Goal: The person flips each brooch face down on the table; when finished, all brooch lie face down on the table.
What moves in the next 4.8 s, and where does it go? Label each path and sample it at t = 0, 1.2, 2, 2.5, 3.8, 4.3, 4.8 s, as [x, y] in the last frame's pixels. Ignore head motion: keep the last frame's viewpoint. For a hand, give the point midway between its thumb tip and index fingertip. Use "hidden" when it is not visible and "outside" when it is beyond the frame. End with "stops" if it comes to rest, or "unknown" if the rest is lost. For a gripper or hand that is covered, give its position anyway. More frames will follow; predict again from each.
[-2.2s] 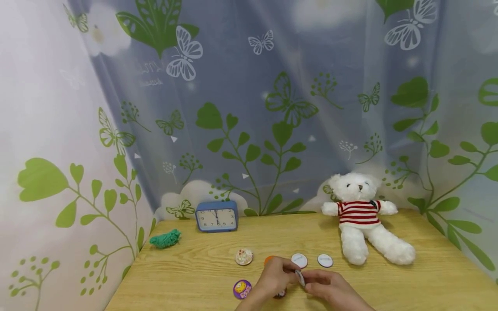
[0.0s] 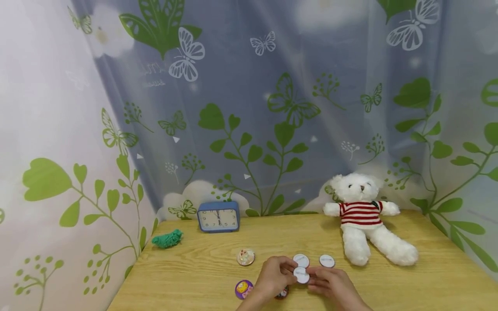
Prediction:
left hand: [296, 267] [295, 263] [296, 264] [296, 263] [268, 269] [270, 282] [273, 286]
right hand: [306, 263] [307, 265] [308, 266] [306, 265] [299, 269] [291, 275] [288, 277]

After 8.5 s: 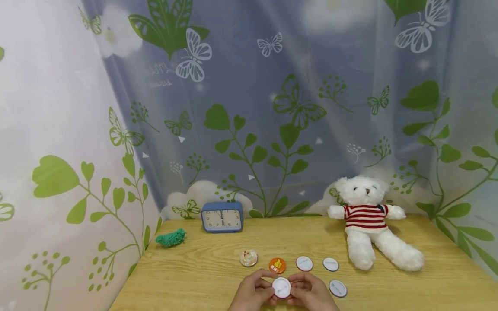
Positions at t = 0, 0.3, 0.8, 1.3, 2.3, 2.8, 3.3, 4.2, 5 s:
left hand: [276, 278] [274, 279] [274, 281] [276, 281] [274, 280] [274, 280] [272, 275] [271, 259] [272, 257]
right hand: [286, 279] [285, 277] [289, 275] [289, 273] [290, 274] [291, 273] [292, 267] [290, 252] [287, 254]

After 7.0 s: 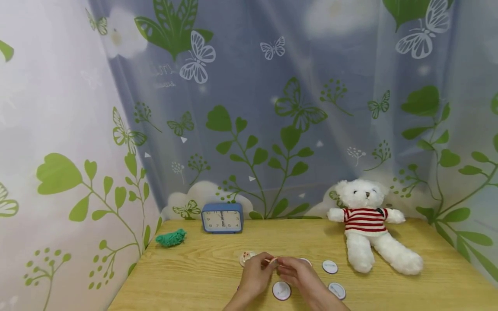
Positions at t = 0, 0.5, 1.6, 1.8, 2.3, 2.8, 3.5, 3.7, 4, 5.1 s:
left hand: [274, 257] [270, 256] [270, 254] [270, 255] [270, 256] [269, 258] [269, 258] [270, 258] [269, 258] [243, 269]
right hand: [277, 253] [279, 251] [281, 254] [282, 253] [281, 253] [280, 255] [283, 254] [283, 254] [283, 253] [259, 272]

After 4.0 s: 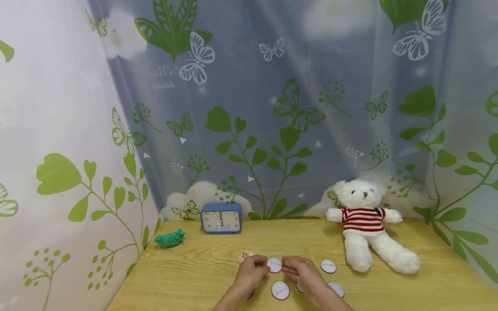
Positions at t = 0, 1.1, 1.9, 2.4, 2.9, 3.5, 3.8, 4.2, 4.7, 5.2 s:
purple round brooch: [251, 294] [251, 294] [244, 290] [243, 289] stops
left hand: [268, 258] [242, 269] [239, 287] [242, 284] [242, 282] [240, 276] [239, 273] [242, 272] [242, 276] [242, 280]
right hand: [282, 253] [258, 272] [254, 277] stops

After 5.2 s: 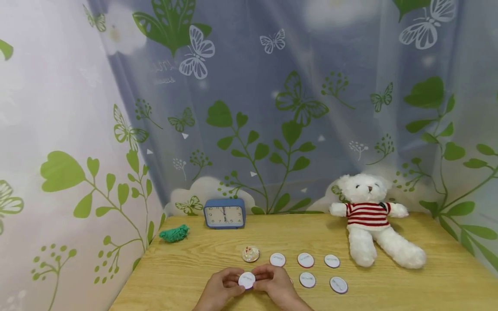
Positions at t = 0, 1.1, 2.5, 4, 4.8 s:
left hand: [245, 274] [244, 273] [237, 252] [244, 247] [245, 246]
right hand: [253, 273] [256, 266] [264, 245] [260, 242] [259, 241]

